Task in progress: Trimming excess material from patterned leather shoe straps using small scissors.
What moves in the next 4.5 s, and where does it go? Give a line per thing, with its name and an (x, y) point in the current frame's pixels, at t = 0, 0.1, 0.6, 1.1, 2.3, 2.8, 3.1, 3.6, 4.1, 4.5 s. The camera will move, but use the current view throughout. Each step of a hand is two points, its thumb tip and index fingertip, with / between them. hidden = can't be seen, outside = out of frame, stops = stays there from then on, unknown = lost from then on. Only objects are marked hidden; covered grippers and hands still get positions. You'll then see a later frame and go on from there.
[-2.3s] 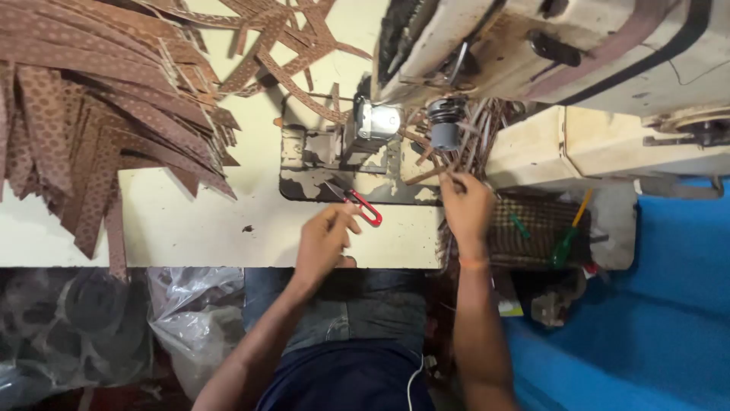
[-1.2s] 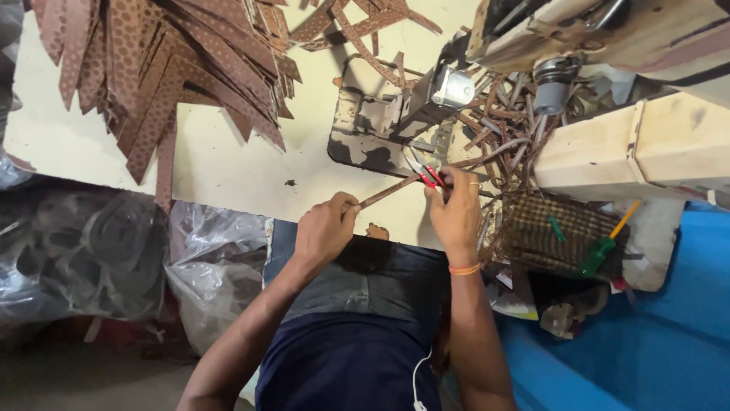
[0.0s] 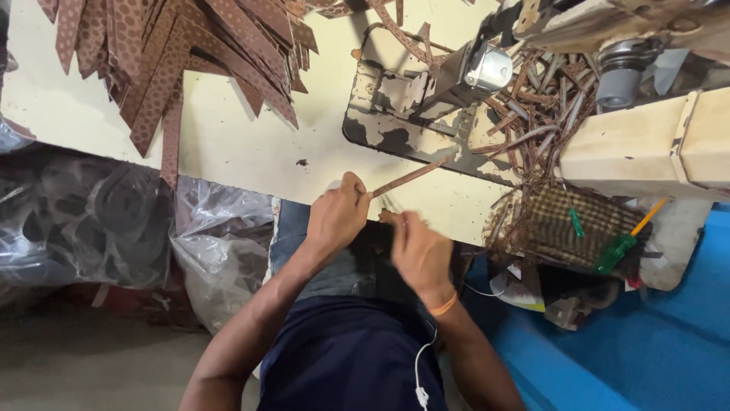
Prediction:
red thread snips: (391, 209) (406, 208) (414, 200) (459, 199) (464, 206) stops
thin brown leather strip: (405, 179) (401, 179) (402, 175) (402, 176) (407, 197) (415, 197) (420, 197) (408, 211) (430, 214) (433, 218)
V-shaped dotted leather strap: hidden hidden hidden hidden (178, 43) (431, 227) (434, 231) (421, 206) (423, 235) (428, 244)
left hand: (370, 193)/(356, 189) (369, 193)/(357, 190) (367, 193)/(358, 189) (368, 194)/(357, 192) (192, 67)/(164, 53) (407, 216)/(404, 203) (411, 221)/(418, 217) (405, 200)/(406, 186) (416, 230)/(422, 219) (416, 252)/(421, 235)
right hand: (409, 212)/(412, 215) (403, 216)/(407, 218) (412, 212)/(416, 218) (462, 205)/(471, 195) (404, 215)/(399, 206) (417, 231)/(413, 205) (418, 235)/(411, 210) (422, 267)/(412, 254) (434, 258)/(440, 248) (433, 233)/(440, 226)

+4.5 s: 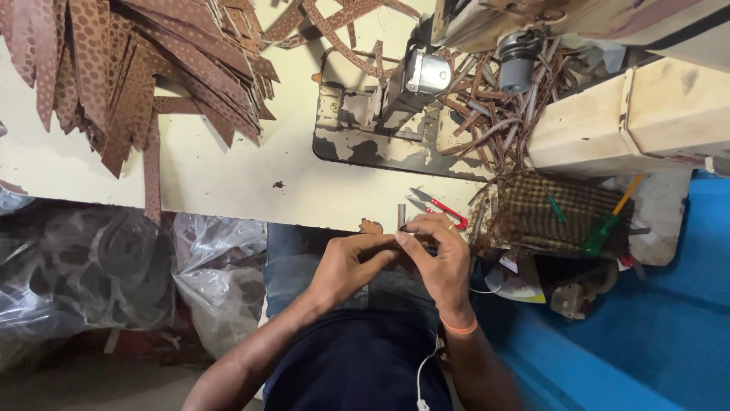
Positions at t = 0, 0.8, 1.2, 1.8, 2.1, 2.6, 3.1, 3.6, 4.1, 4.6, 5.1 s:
red thread snips: (440, 208) (440, 208) (440, 208) (440, 208) (440, 208) (440, 208) (440, 208) (440, 208) (440, 208) (440, 208) (427, 194)
thin brown leather strip: (401, 219) (402, 229) (403, 227) (390, 201) (400, 157) (383, 75) (392, 59) (401, 44) (405, 59) (421, 61) (430, 50)
V-shaped dotted leather strap: (399, 245) (407, 269) (412, 269) (404, 244) (407, 198) (416, 65) (416, 47) (422, 33) (422, 37) (405, 54) (407, 76)
stitched dotted leather strap: (344, 49) (344, 49) (344, 49) (344, 49) (344, 49) (344, 49) (344, 49) (344, 49) (344, 49) (344, 49) (348, 69)
left hand: (390, 255)/(394, 238) (389, 256)/(387, 243) (393, 262)/(385, 251) (387, 230)/(378, 221) (391, 192)/(383, 176) (410, 71)/(399, 60) (407, 69)/(393, 60) (410, 74)/(402, 30) (407, 77)/(403, 39) (397, 75)/(401, 64) (361, 109)/(340, 63)
right hand: (401, 234)/(408, 226) (404, 223)/(418, 206) (409, 214)/(423, 195) (412, 198)/(417, 183) (398, 209)/(407, 183) (411, 99)/(419, 53) (414, 88)/(422, 48) (423, 71)/(427, 53) (424, 82)/(432, 58) (452, 184)/(459, 169) (431, 199)/(436, 190)

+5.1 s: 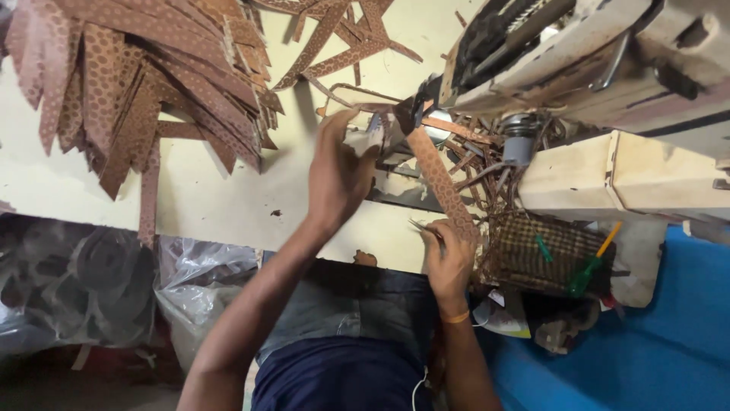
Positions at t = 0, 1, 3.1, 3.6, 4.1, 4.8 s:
red thread snips: (424, 231) (381, 192) (385, 207) (385, 207) (385, 207) (372, 211)
V-shaped dotted leather strap: (420, 143) (420, 143) (415, 31) (360, 128) stops
stitched dotted leather strap: (356, 107) (307, 180) hidden hidden hidden hidden
thin brown leather strip: hidden hidden hidden hidden (503, 196) (343, 241)
left hand: (369, 152)/(353, 111) (289, 182)/(276, 181) (400, 34)/(405, 49) (346, 383)/(344, 377) (346, 393)/(348, 394) (319, 257)/(321, 252)
right hand: (428, 235)/(433, 227) (392, 202)/(384, 207) unknown

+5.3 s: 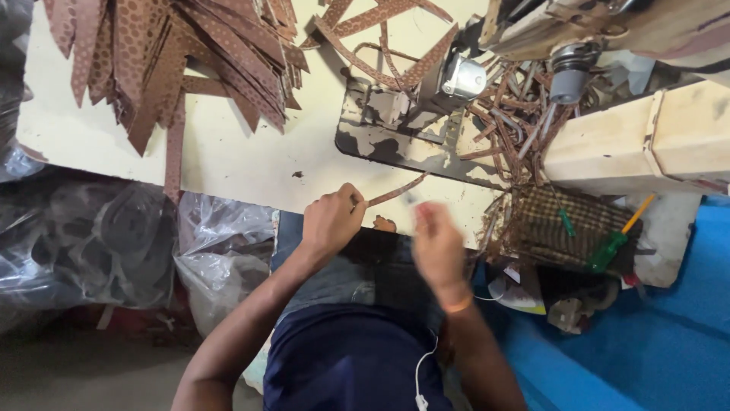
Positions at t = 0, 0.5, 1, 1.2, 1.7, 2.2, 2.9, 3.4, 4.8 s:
red thread snips: (415, 209) (420, 205) (416, 209) (422, 205) (400, 211) (417, 210) (442, 182) stops
thin brown leather strip: (394, 193) (396, 190) (395, 189) (395, 188) (399, 189) (397, 190) (346, 209) (401, 195) (415, 228)
V-shaped dotted leather strap: hidden hidden hidden hidden hidden hidden hidden outside (427, 266)
left hand: (363, 203)/(356, 202) (363, 203)/(354, 203) (364, 204)/(353, 203) (364, 203)/(355, 202) (366, 200)/(358, 199) (368, 203)/(357, 203) (337, 193)/(340, 192) outside (407, 255)/(407, 240)
right hand: (417, 213)/(418, 211) (412, 207)/(416, 210) (409, 212)/(413, 215) (413, 208)/(415, 209) (412, 209)/(418, 211) (414, 210)/(422, 211) (368, 214)/(363, 198) (400, 214)/(393, 205) (422, 226)/(418, 219)

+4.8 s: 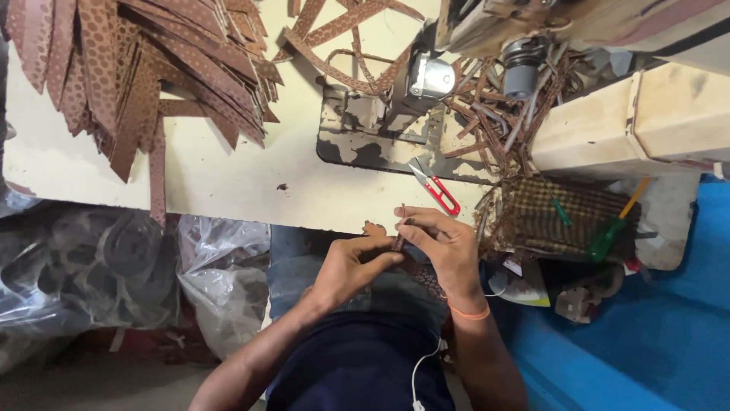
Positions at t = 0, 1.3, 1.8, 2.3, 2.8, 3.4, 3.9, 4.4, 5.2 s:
red thread snips: (435, 188) (435, 188) (435, 188) (435, 188) (435, 188) (435, 188) (422, 179) (374, 112) (396, 183)
V-shaped dotted leather strap: (367, 88) (367, 88) (367, 88) (367, 88) (367, 88) (367, 88) (367, 88) (353, 115) outside
thin brown leather strip: (400, 231) (400, 174) (397, 87) (394, 74) (406, 67) (428, 75) (452, 57) stops
V-shaped dotted leather strap: (416, 268) (404, 213) (427, 80) (426, 67) (426, 51) (421, 58) (422, 90) (422, 90) (424, 80)
left hand: (396, 259)/(396, 243) (392, 212)/(383, 194) (416, 86)/(403, 73) (414, 73)/(398, 67) (414, 80)/(408, 38) (397, 95)/(399, 57) (381, 88)/(330, 23) (341, 125)/(338, 115) (400, 68)/(407, 75)
right hand: (407, 229)/(402, 222) (397, 225)/(407, 197) (418, 106)/(428, 63) (414, 89)/(427, 53) (426, 85)/(435, 62) (468, 118)/(489, 96) (430, 193)/(433, 187) (391, 120)/(376, 140) (408, 166)/(423, 135)

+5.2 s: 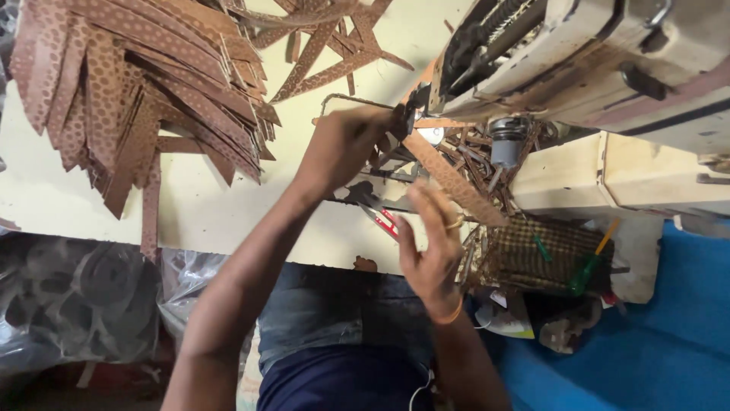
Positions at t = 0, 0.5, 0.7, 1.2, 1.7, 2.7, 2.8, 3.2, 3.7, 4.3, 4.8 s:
thin brown leather strip: (439, 123) (405, 87) (405, 88) (418, 108) hidden hidden hidden hidden hidden hidden hidden
V-shaped dotted leather strap: (413, 142) (389, 123) (386, 101) (398, 83) (382, 55) (358, 121) stops
thin brown leather strip: hidden hidden hidden hidden hidden (381, 271) (375, 260) (372, 256) (384, 257) (392, 252) (377, 249)
V-shaped dotted leather strap: hidden hidden hidden hidden hidden hidden hidden hidden (142, 80) (403, 283) (395, 261)
left hand: (391, 125)/(397, 128) (400, 164)/(400, 131) (400, 154)/(399, 121) (397, 126)/(402, 109) (380, 62)/(383, 82) (379, 260)/(391, 241) (363, 273)/(374, 250) (208, 148)/(194, 136) (132, 115)/(128, 102) (382, 266)/(389, 259) (374, 244)/(379, 234)
right hand: (399, 215)/(413, 188) (416, 181)/(430, 131) (428, 179)/(433, 134) (699, 220)/(725, 197) unknown

